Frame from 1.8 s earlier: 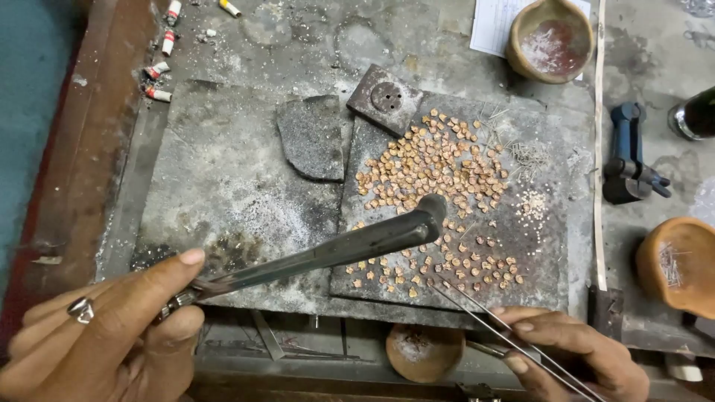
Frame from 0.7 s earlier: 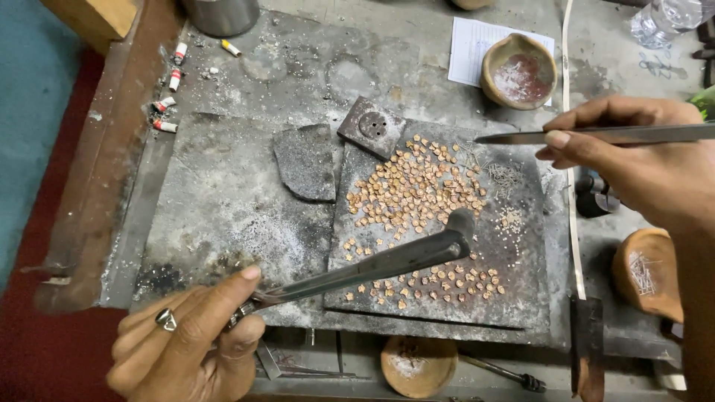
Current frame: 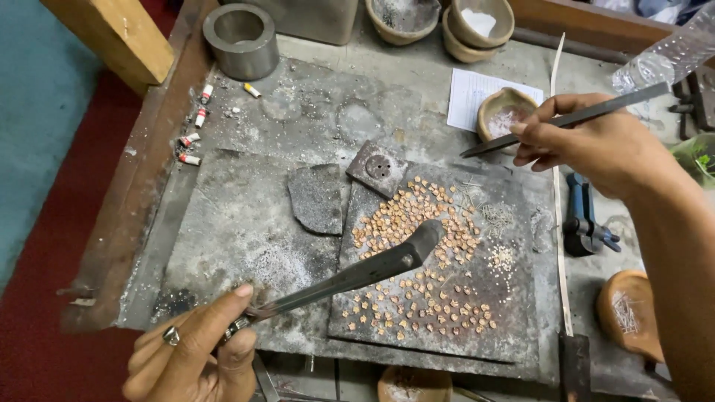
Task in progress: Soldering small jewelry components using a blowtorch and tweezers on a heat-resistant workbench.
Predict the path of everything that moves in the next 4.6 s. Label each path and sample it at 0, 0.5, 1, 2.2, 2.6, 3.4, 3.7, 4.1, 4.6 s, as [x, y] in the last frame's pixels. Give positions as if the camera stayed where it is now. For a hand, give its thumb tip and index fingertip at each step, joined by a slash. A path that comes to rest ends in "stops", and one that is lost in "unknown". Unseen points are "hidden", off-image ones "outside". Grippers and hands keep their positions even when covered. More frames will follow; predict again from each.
metal blowtorch: [341, 281] [349, 291] [357, 301] [424, 313] [407, 303] [445, 333] [449, 330] stops
long steel tweezers: [570, 118] [590, 125] [576, 121] [614, 361] [640, 362] [608, 384] stops
left hand: [242, 333]/[237, 292] [258, 339]/[247, 293] [266, 348]/[256, 299] [342, 346]/[340, 303] [332, 343]/[322, 299] [378, 356]/[372, 320] [383, 354]/[377, 319] stops
right hand: [521, 131]/[523, 140] [538, 142]/[544, 143] [529, 130]/[545, 136] [589, 339]/[593, 351] [622, 337]/[628, 351] [595, 364]/[601, 372] [599, 365]/[604, 370] stops

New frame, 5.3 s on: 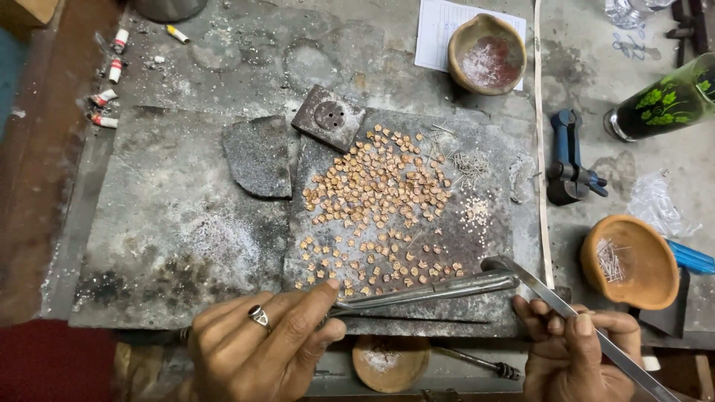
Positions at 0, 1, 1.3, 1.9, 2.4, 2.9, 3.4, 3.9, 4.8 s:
metal blowtorch: [416, 295] [416, 294] [420, 294] [422, 296] [423, 295] [421, 297] [387, 300] [398, 307] [395, 305]
long steel tweezers: [594, 337] [610, 327] [599, 331] [595, 330] [598, 330] [597, 331] [594, 340] [573, 339] [627, 211]
left hand: [337, 328]/[337, 287] [334, 327]/[334, 286] [338, 327]/[338, 286] [339, 329]/[339, 288] [341, 329]/[341, 286] [339, 331]/[339, 287] [287, 340]/[291, 284] [309, 336]/[309, 291] [304, 336]/[307, 290]
right hand: [584, 318]/[589, 324] [603, 309]/[609, 318] [587, 317]/[598, 322] [589, 316]/[598, 324] [588, 313]/[597, 323] [589, 316]/[598, 325] [591, 332]/[593, 336] [573, 335]/[577, 335] [652, 215]/[645, 206]

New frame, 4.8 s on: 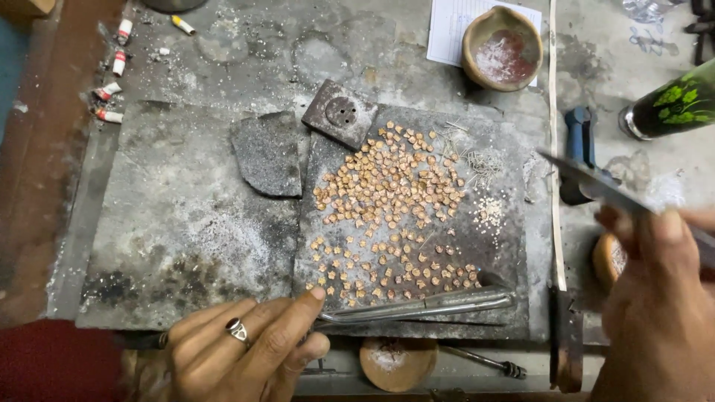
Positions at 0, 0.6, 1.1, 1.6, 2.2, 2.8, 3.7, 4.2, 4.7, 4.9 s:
metal blowtorch: [411, 309] [411, 306] [411, 306] [415, 302] [404, 297] [365, 275] [361, 276] [389, 287] stops
long steel tweezers: [648, 213] [585, 339] [583, 336] [583, 337] [579, 336] [569, 372] [591, 188] [606, 333] [577, 329] [573, 325]
left hand: [318, 340]/[320, 292] [324, 338]/[323, 294] [324, 338]/[326, 291] [329, 334]/[327, 290] [314, 337]/[315, 283] [252, 325]/[248, 275] [250, 331]/[249, 278] [296, 328]/[295, 281] [303, 325]/[307, 284] [306, 326]/[307, 288]
right hand: [675, 218]/[667, 208] [578, 331]/[587, 336] [581, 331]/[583, 337] [580, 332]/[584, 336] [577, 331]/[581, 336] [571, 387]/[574, 364] [539, 170]/[548, 170] [598, 332]/[604, 332] [559, 312]/[570, 314] [558, 313]/[565, 313]

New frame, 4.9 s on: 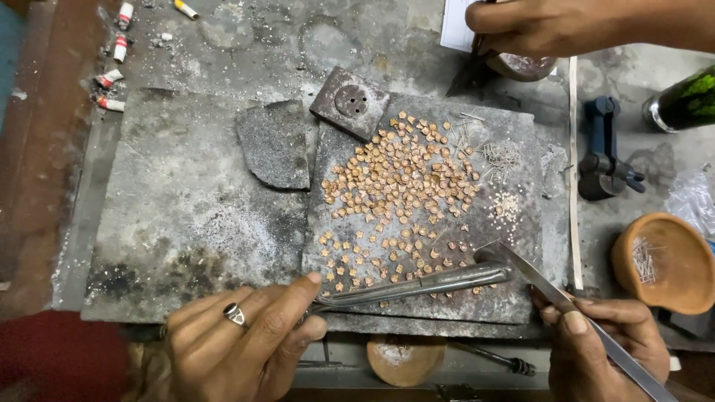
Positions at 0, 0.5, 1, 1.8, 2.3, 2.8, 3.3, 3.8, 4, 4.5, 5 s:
metal blowtorch: [407, 289] [406, 290] [407, 289] [399, 296] [397, 294] [399, 291] [398, 289] [400, 295] [392, 298] [379, 290] [400, 302]
long steel tweezers: [590, 326] [590, 327] [589, 326] [571, 335] [567, 335] [565, 334] [563, 331] [564, 332] [567, 340] [601, 349] [576, 332]
left hand: [316, 327]/[316, 287] [316, 325]/[316, 286] [313, 327]/[316, 284] [302, 331]/[307, 288] [303, 330]/[307, 286] [306, 330]/[310, 286] [307, 327]/[307, 285] [301, 336]/[307, 286] [285, 335]/[285, 285] [263, 335]/[264, 285] [305, 340]/[306, 288]
right hand: [574, 313]/[581, 314] [571, 312]/[580, 313] [571, 313]/[580, 310] [567, 333]/[580, 335] [559, 334]/[575, 331] [560, 334]/[571, 332] [556, 331]/[569, 330] [560, 333]/[572, 328] [563, 342]/[575, 336] [598, 369]/[614, 354] [577, 329]/[579, 328]

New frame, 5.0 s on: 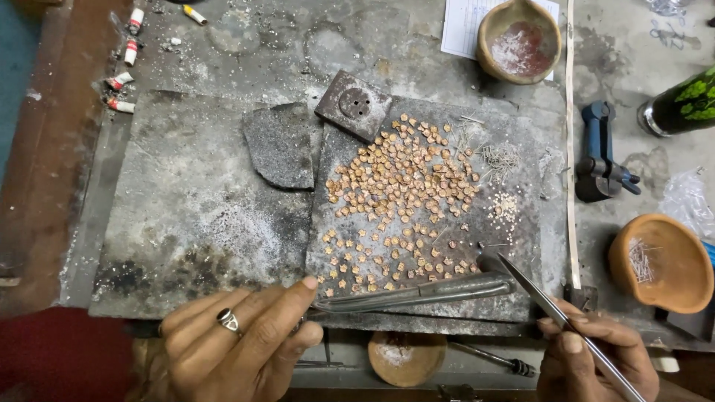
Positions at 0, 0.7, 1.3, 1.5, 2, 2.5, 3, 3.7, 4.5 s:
metal blowtorch: [404, 297] [398, 296] [405, 293] [414, 294] [418, 291] [419, 290] [417, 290] [408, 287] [383, 270]
long steel tweezers: [575, 333] [637, 240] [566, 333] [559, 332] [554, 329] [554, 330] [552, 329] [553, 335] [595, 366]
left hand: [312, 333]/[314, 283] [292, 335]/[294, 285] [309, 329]/[311, 281] [322, 330]/[325, 281] [327, 327]/[330, 281] [332, 327]/[331, 281] [330, 326]/[330, 281] [315, 322]/[313, 278] [280, 313]/[276, 268]
right hand: [576, 329]/[578, 328] [602, 235]/[617, 247] [553, 323]/[574, 333] [549, 326]/[567, 336] [545, 321]/[566, 337] [544, 321]/[565, 335] [543, 323]/[564, 335] [537, 323]/[561, 334] [578, 374]/[588, 361]

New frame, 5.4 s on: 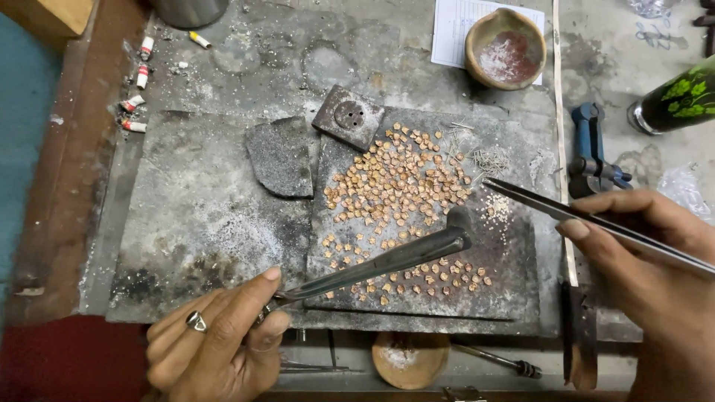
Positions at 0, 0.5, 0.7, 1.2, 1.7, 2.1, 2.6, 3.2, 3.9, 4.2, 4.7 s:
metal blowtorch: [372, 267] [372, 269] [383, 273] [398, 282] [397, 281] [400, 282] [402, 284] [402, 284] [402, 285] [396, 279] [384, 301]
long steel tweezers: [603, 224] [599, 218] [615, 299] [589, 317] [590, 319] [585, 320] [579, 320] [576, 321] [576, 323] [579, 326] [543, 337]
thin silver wire pin: hidden hidden [495, 249] [484, 242] [492, 242] [486, 239] stops
left hand: [277, 317]/[270, 272] [273, 317]/[268, 275] [289, 317]/[287, 275] [320, 315]/[317, 280] [318, 318]/[313, 276] [319, 318]/[314, 276] [318, 321]/[318, 279] [318, 321]/[321, 276] [322, 319]/[320, 277] [310, 317]/[306, 276] [297, 331]/[294, 287]
right hand: [563, 224]/[576, 214] [569, 219]/[567, 201] [609, 310]/[625, 300] [558, 301]/[575, 298] [564, 301]/[582, 305] [557, 305]/[576, 310] [556, 308]/[568, 306] [551, 306]/[566, 303] [552, 306]/[564, 306] [553, 309]/[567, 311] [534, 343]/[548, 340]

